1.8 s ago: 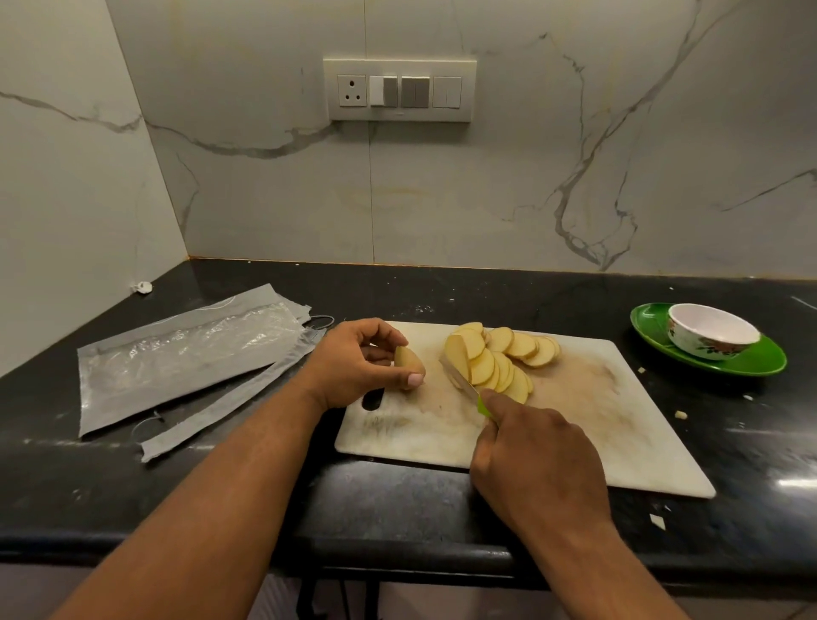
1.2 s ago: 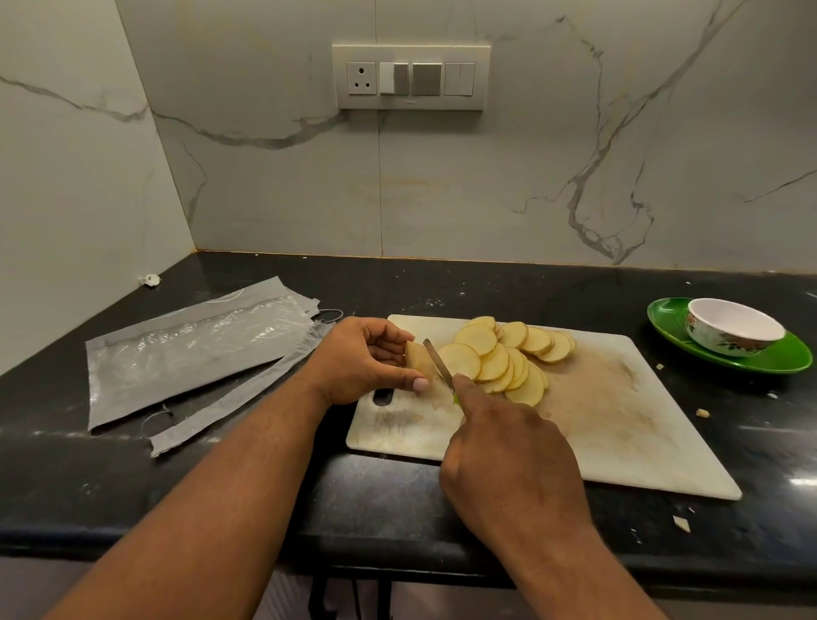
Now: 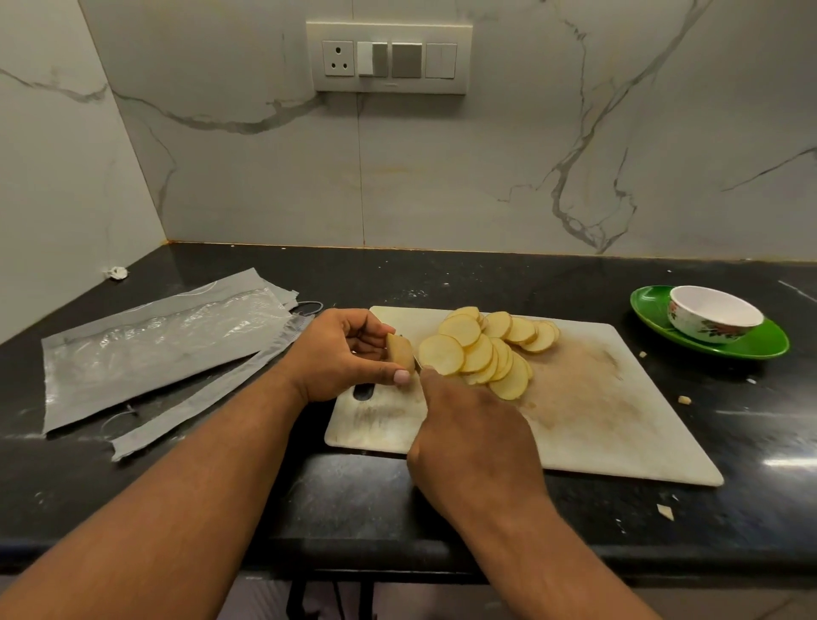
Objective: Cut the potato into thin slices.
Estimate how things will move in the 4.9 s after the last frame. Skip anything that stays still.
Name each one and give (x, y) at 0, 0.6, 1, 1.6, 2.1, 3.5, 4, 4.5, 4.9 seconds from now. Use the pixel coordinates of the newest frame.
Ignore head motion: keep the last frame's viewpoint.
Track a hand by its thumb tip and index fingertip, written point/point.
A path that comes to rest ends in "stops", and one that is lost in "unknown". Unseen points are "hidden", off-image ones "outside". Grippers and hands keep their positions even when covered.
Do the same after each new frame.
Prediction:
green-handled knife: (419, 367) (424, 357) (419, 360) (406, 349) (407, 355) (410, 360) (400, 360) (405, 370) (432, 384)
right hand: (423, 397)/(414, 350) (431, 398)/(429, 325) (422, 397)/(424, 329) (410, 380)/(407, 331) (409, 383)/(400, 357) (414, 394)/(416, 329) (404, 397)/(405, 334) (404, 406)/(398, 355) (445, 414)/(439, 342)

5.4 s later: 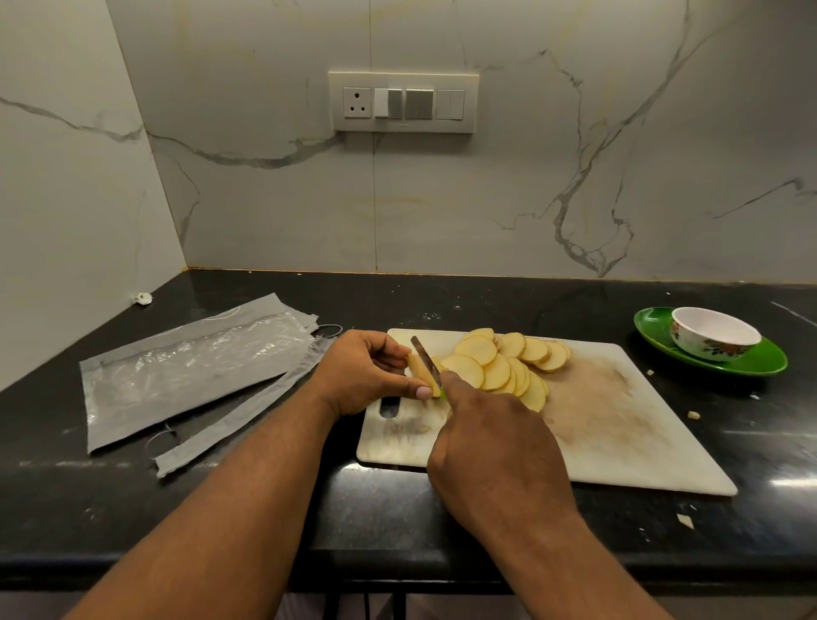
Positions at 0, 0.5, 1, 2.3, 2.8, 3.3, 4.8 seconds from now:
green-handled knife: (431, 368) (432, 374) (425, 368) (422, 369) (447, 418) (464, 428) (474, 304)
pile of potato slices: (506, 364) (506, 364) (506, 364) (506, 364) (506, 364) (506, 364) (461, 365)
white cutting board: (532, 407) (532, 407) (532, 407) (532, 407) (532, 407) (532, 407) (503, 402)
left hand: (426, 390)/(411, 361) (425, 389)/(410, 363) (425, 387)/(408, 364) (420, 375)/(401, 361) (428, 388)/(408, 361) (409, 341)/(416, 360) (480, 399)/(452, 332)
right hand: (440, 402)/(437, 338) (441, 398)/(437, 343) (439, 397)/(433, 339) (432, 413)/(424, 356) (452, 437)/(437, 387) (474, 444)/(454, 393) (491, 325)/(487, 337)

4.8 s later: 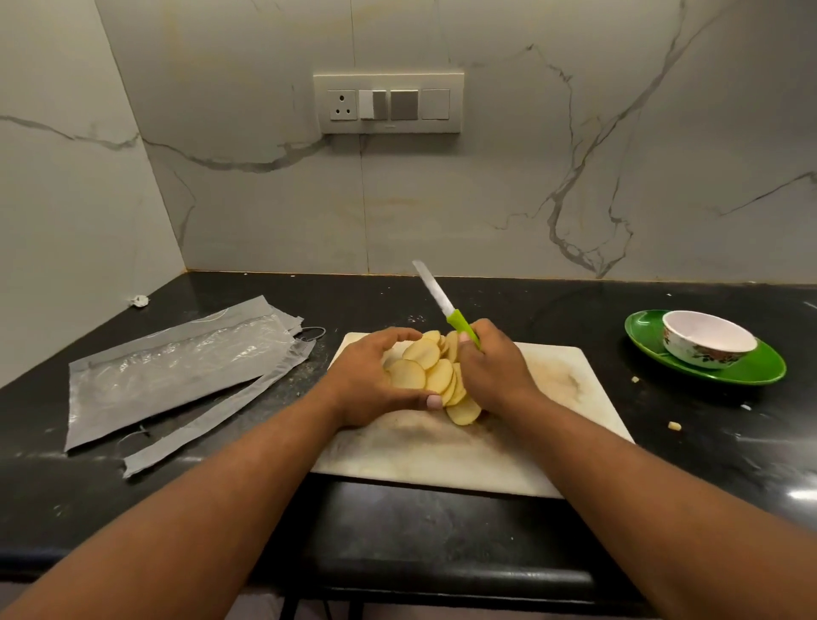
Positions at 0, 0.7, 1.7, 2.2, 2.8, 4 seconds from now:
green-handled knife: (448, 308) (357, 294) (328, 300) (347, 297) (368, 303) (358, 375)
pile of potato slices: (431, 371) (364, 360) (344, 371) (343, 369) (345, 371) (343, 364)
white cutting board: (468, 409) (450, 391) (446, 398) stops
left hand: (446, 405)/(425, 337) (401, 398)/(383, 317) (339, 292)/(361, 309) (295, 281)/(345, 303) (296, 286)/(348, 309) (294, 288)/(331, 318)
right hand: (464, 330)/(462, 342) (367, 319)/(359, 322) (350, 325)/(344, 343) (359, 321)/(349, 338) (382, 322)/(376, 335) (396, 398)/(397, 391)

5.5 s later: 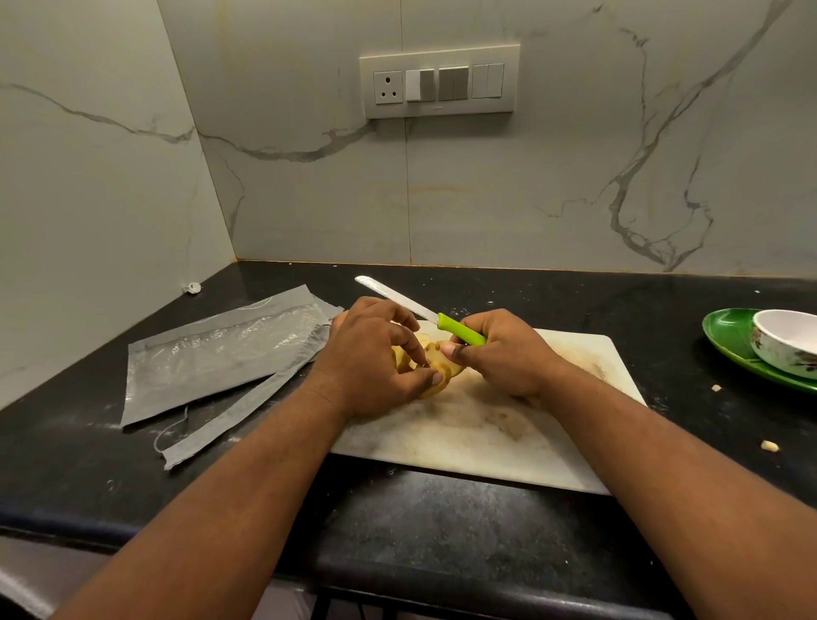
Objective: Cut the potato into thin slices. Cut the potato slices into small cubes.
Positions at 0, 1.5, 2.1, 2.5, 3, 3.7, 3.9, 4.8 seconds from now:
green-handled knife: (426, 314) (456, 291) (493, 313) (506, 307) (527, 322) (538, 357) (542, 368) (544, 382)
pile of potato slices: (415, 362) (407, 355) (369, 355) stops
single potato slice: hidden (460, 338) (502, 352) (517, 356) (507, 352) (515, 355) stops
left hand: (444, 365)/(425, 359) (447, 344)/(434, 335) (476, 365)/(475, 351) (526, 356)/(518, 339) (499, 352)/(498, 340) (508, 350)/(503, 346) stops
right hand: (441, 342)/(447, 354) (468, 324)/(475, 341) (520, 337)/(524, 345) (522, 319)/(528, 328) (552, 340)/(536, 317) (562, 386)/(540, 347) (571, 407)/(543, 366) (581, 430)/(550, 383)

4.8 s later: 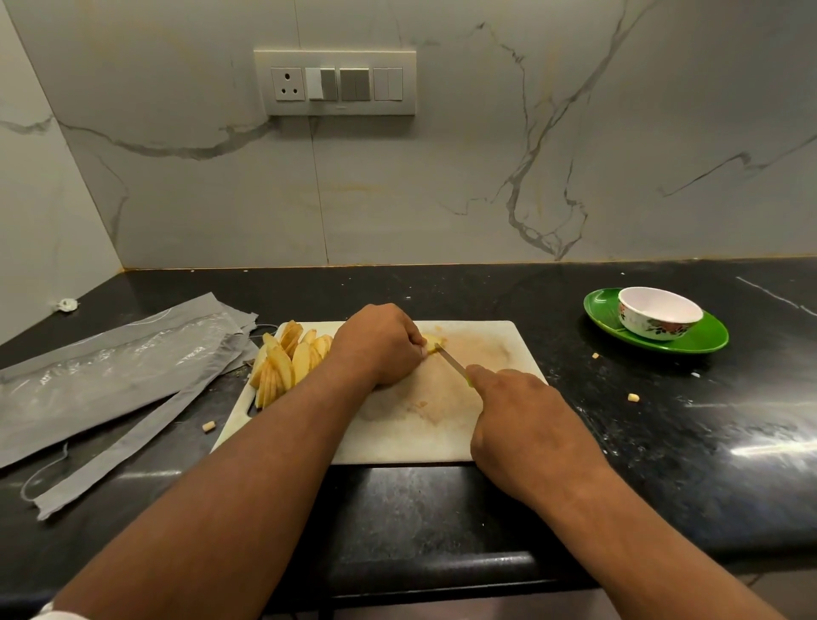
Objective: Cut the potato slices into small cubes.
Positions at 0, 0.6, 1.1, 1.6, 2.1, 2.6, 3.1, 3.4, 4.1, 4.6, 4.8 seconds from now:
green-handled knife: (456, 366) (445, 359) (437, 345) (457, 362) (450, 350) (454, 373) (444, 362) (458, 376) (464, 384) (498, 349) (494, 353)
single potato slice: (431, 345) (430, 344) (424, 346) (427, 352) (442, 348) (445, 348) (446, 349) (447, 348) (445, 348) (456, 344) (452, 340)
left hand: (424, 339)/(420, 337) (424, 341)/(419, 339) (413, 341)/(411, 337) (412, 341)/(414, 343) (432, 344)/(428, 344) (433, 345)/(428, 347) (429, 344)/(425, 343) (428, 346)/(430, 335) (428, 348)/(423, 317) (465, 345)/(470, 334) (465, 344)/(461, 337)
right hand: (489, 405)/(461, 366) (471, 393)/(445, 361) (464, 375)/(442, 336) (486, 398)/(460, 349) (478, 378)/(454, 342) (483, 420)/(460, 368) (469, 404)/(448, 362) (486, 412)/(466, 352) (492, 420)/(470, 369) (520, 385)/(504, 345) (518, 385)/(505, 345)

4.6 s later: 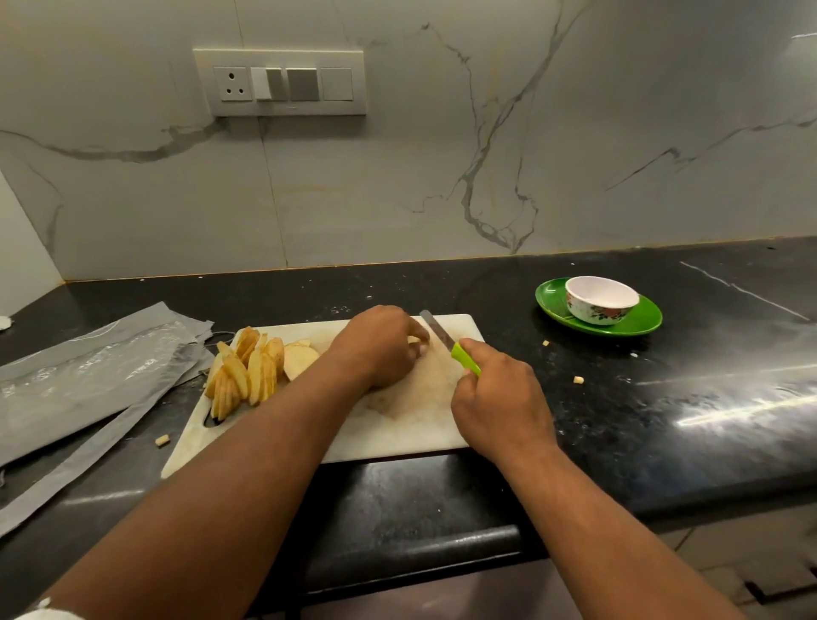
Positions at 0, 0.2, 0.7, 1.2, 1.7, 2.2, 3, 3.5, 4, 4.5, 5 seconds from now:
green-handled knife: (451, 343) (448, 347) (451, 348) (452, 347) (447, 358) (447, 354) (450, 353) (442, 348) (445, 368) (434, 343) (454, 387)
single potato slice: (415, 340) (411, 337) (405, 347) (418, 343) (419, 346) (426, 345) (428, 347) stops
left hand: (423, 340)/(428, 329) (423, 340)/(420, 333) (413, 361)/(420, 329) (425, 347)/(418, 321) (410, 356)/(407, 329) (428, 354)/(412, 331) (428, 353)/(420, 325) (430, 351)/(425, 341) (430, 351)/(424, 344) stops
right hand: (472, 375)/(457, 338) (471, 375)/(458, 339) (472, 372)/(461, 331) (472, 367)/(464, 328) (467, 400)/(456, 358) (464, 390)/(456, 342) (472, 389)/(458, 343) (464, 383)/(449, 342) (466, 411)/(449, 365) (456, 381)/(443, 344) (480, 426)/(457, 372)

